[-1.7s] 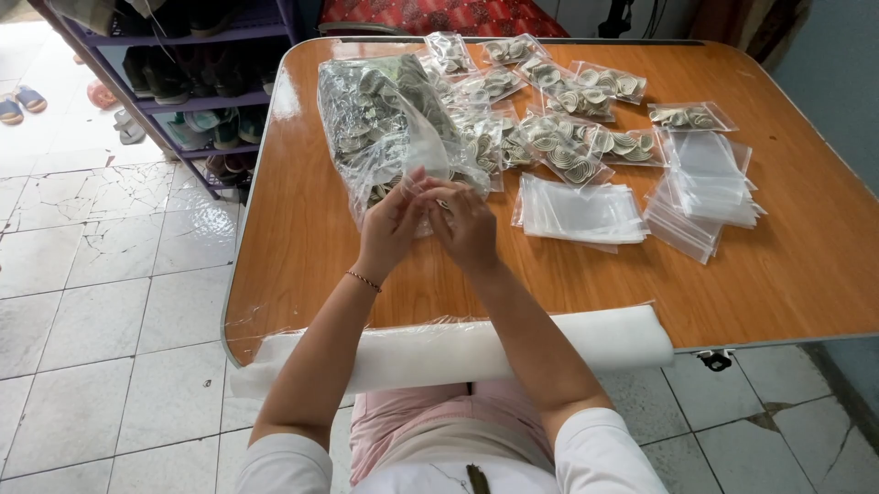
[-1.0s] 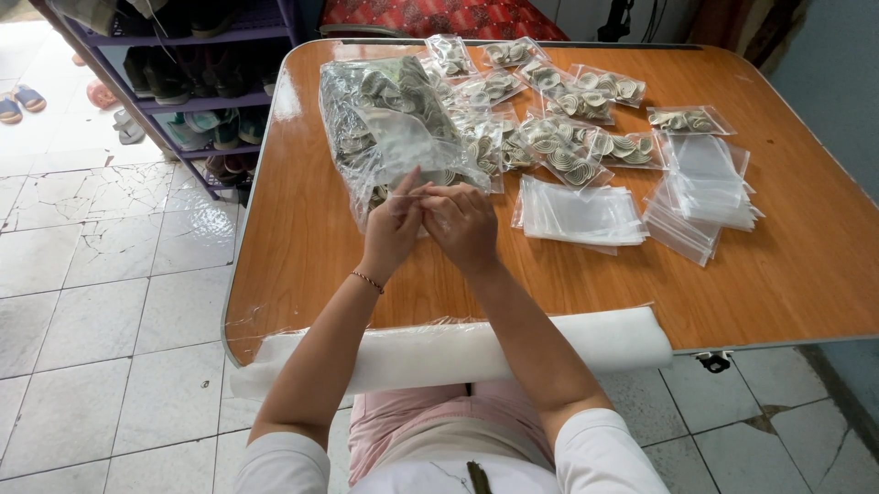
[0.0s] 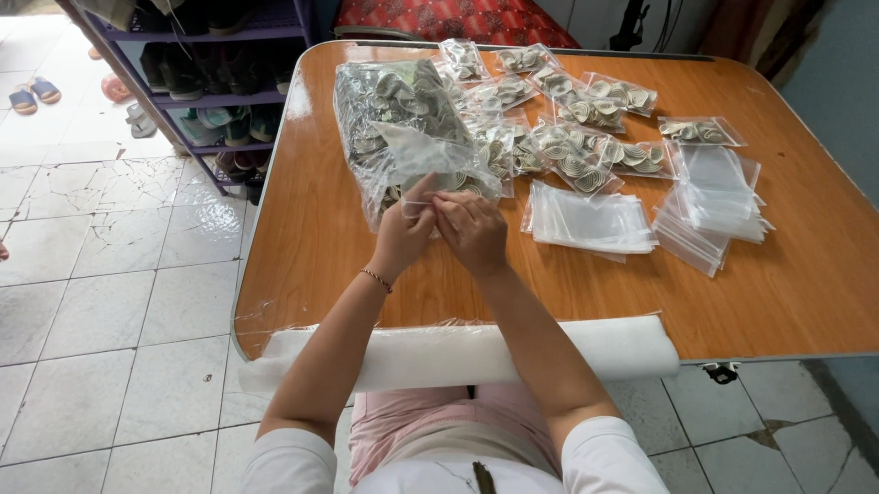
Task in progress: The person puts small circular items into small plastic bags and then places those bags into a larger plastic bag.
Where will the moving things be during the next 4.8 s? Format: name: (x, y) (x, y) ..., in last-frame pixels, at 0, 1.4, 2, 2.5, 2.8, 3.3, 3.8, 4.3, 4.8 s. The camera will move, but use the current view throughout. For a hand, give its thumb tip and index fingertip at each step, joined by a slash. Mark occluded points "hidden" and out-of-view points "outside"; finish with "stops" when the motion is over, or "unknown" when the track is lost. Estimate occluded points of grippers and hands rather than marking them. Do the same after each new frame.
small clear zip bag: (419, 159) (376, 137) (387, 142) (419, 159) (427, 158) (440, 163) (438, 165) stops
left hand: (429, 214)/(433, 174) (403, 184)/(403, 153) (426, 200)/(420, 157) (416, 193)/(431, 168) (425, 183)/(419, 200) (433, 205)/(425, 189) (421, 200)/(430, 193) (415, 200)/(422, 199) (422, 200)/(425, 200)
right hand: (434, 207)/(433, 202) (415, 223)/(412, 199) (419, 221)/(423, 186) (433, 207)/(439, 187) (429, 210)/(438, 190) (459, 195)/(462, 193) (450, 199)/(458, 197) (447, 203)/(446, 198) (448, 203)/(449, 204)

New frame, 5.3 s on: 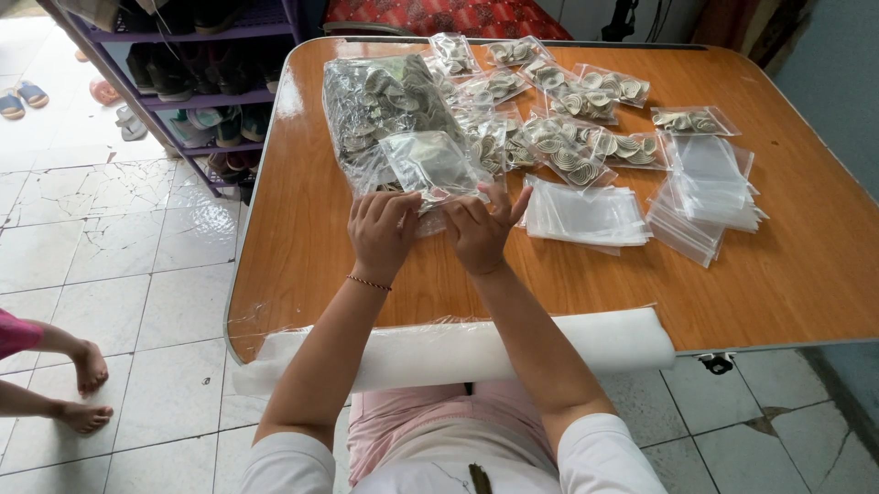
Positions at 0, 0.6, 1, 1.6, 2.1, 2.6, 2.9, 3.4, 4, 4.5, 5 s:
small clear zip bag: (429, 165) (425, 162) (409, 155) (415, 136) (428, 131) (421, 132) (417, 136) (401, 130) (439, 133) (451, 152) (449, 170)
left hand: (412, 202)/(418, 201) (411, 199)/(420, 196) (402, 194)/(411, 191) (410, 197)/(399, 172) (410, 193)/(394, 176) (403, 192)/(386, 179) (390, 186)/(369, 162) (367, 189)/(349, 151) (443, 212)/(409, 160) (364, 171)/(371, 155) (381, 186)/(384, 173)
right hand: (441, 203)/(446, 208) (438, 203)/(447, 203) (426, 209)/(421, 192) (416, 216)/(409, 187) (410, 216)/(406, 190) (409, 216)/(405, 194) (408, 219)/(405, 197) (411, 218)/(409, 195) (439, 196)/(447, 159) (498, 174)/(482, 170) (495, 174)/(489, 171)

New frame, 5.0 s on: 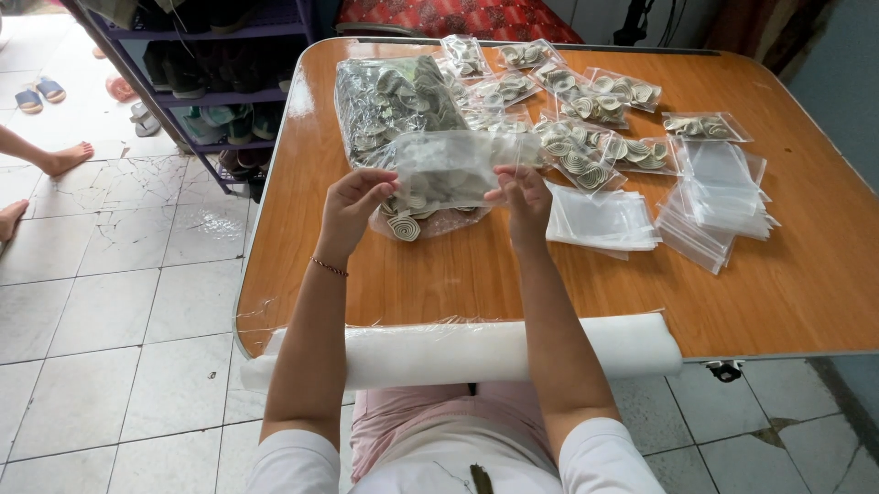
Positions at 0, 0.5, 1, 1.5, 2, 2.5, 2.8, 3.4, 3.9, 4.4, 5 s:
small clear zip bag: (460, 170) (455, 173) (441, 170) (434, 169) (438, 169) (434, 180) (438, 177) (439, 173) (439, 171) (443, 173) (448, 177)
left hand: (393, 184)/(396, 172) (394, 185)/(390, 174) (383, 171)/(381, 169) (376, 168)/(375, 170) (388, 174)/(381, 170) (382, 173)/(381, 171) (382, 171)/(380, 170) (376, 168)/(375, 169) (386, 176)/(381, 171) (392, 176)/(386, 176) (396, 182)/(390, 182)
right hand: (506, 174)/(500, 172) (507, 175)/(497, 178) (489, 177)/(486, 179) (477, 179)/(481, 174) (481, 184)/(483, 179) (466, 197)/(479, 195) (467, 190)/(469, 186) (479, 192)/(473, 169) (481, 187)/(474, 172) (492, 186)/(483, 168) (494, 185)/(482, 176)

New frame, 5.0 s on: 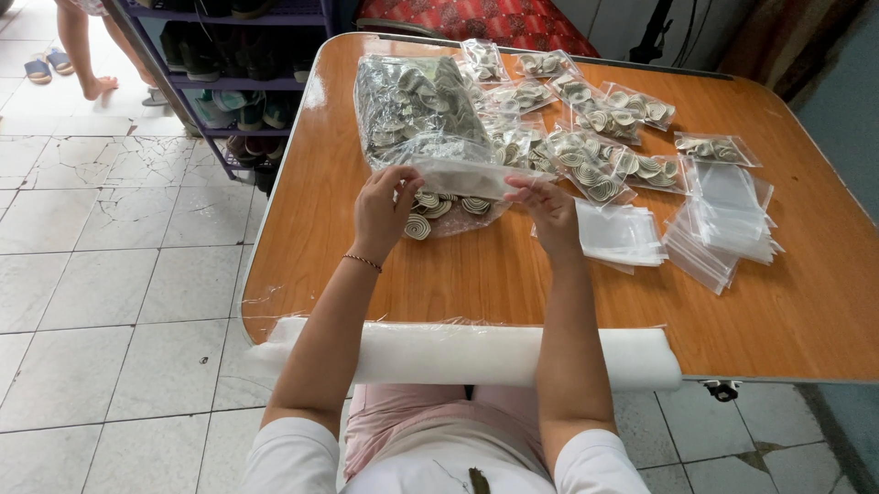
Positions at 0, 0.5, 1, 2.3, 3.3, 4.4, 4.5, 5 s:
left hand: (422, 181)/(416, 180) (422, 181)/(420, 177) (430, 187)/(421, 181) (426, 182)/(426, 184) (437, 192)/(433, 185) (424, 188)/(426, 181) (419, 180)/(423, 175) (435, 182)/(428, 179)
right hand: (522, 191)/(509, 181) (525, 191)/(517, 171) (525, 193)/(519, 171) (533, 188)/(518, 185) (548, 184)/(530, 195) (547, 195)/(532, 197) (548, 192)/(532, 193) (535, 194)/(519, 197)

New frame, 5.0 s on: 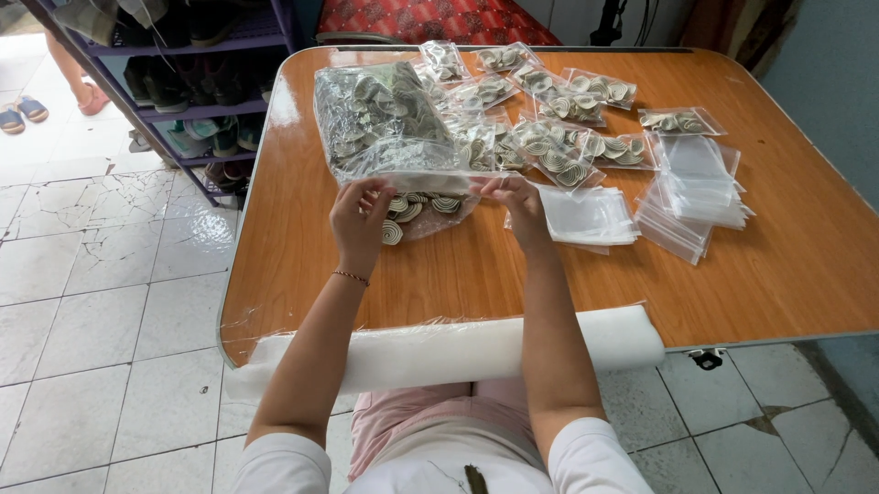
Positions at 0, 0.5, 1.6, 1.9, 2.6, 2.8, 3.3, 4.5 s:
small clear zip bag: (442, 182) (440, 181) (446, 187) (441, 179) (441, 180) (436, 186) (380, 248) (380, 248)
left hand: (393, 188)/(384, 186) (393, 191)/(392, 191) (383, 192)/(384, 186) (393, 188)/(381, 186) (385, 184)/(389, 186) (402, 195)/(367, 160) (452, 260)/(441, 181) (444, 251)/(430, 196)
right hand: (489, 189)/(476, 193) (492, 188)/(479, 190) (507, 185)/(497, 192) (497, 183)/(484, 189) (511, 175)/(494, 167) (510, 176)/(487, 168) (447, 214)/(427, 208) (442, 209)/(428, 221)

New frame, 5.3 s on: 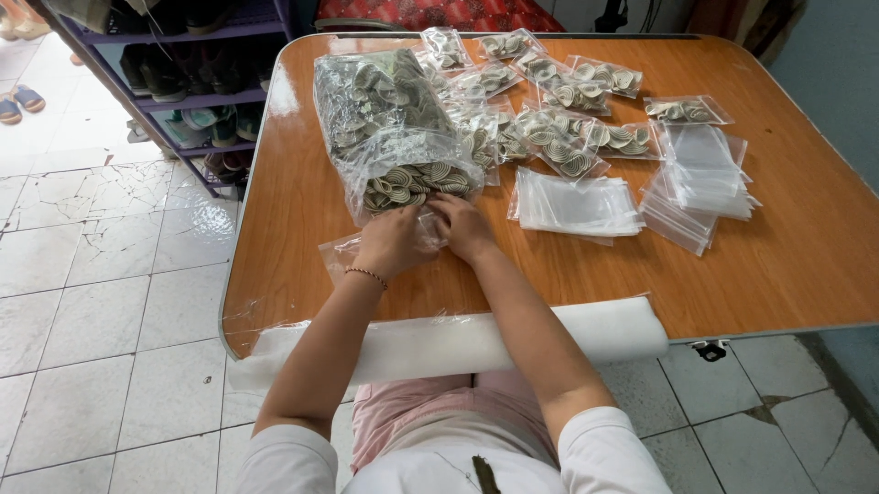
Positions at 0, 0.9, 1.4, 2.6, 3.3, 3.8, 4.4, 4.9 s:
small clear zip bag: (371, 250) (372, 224) (366, 218) (363, 230) (374, 215) (359, 204) stops
left hand: (445, 254)/(416, 213) (410, 221)/(394, 165) (407, 206)/(379, 156) (437, 239)/(407, 174) (413, 202)/(364, 150) (392, 188)/(336, 141) (404, 197)/(345, 146) (399, 195)/(339, 144)
right hand: (439, 218)/(429, 205) (413, 222)/(403, 199) (403, 237)/(404, 219) (441, 192)/(456, 192) (494, 164)/(475, 170) (449, 208)/(459, 173) (448, 211)/(448, 182) (446, 216)/(449, 193)

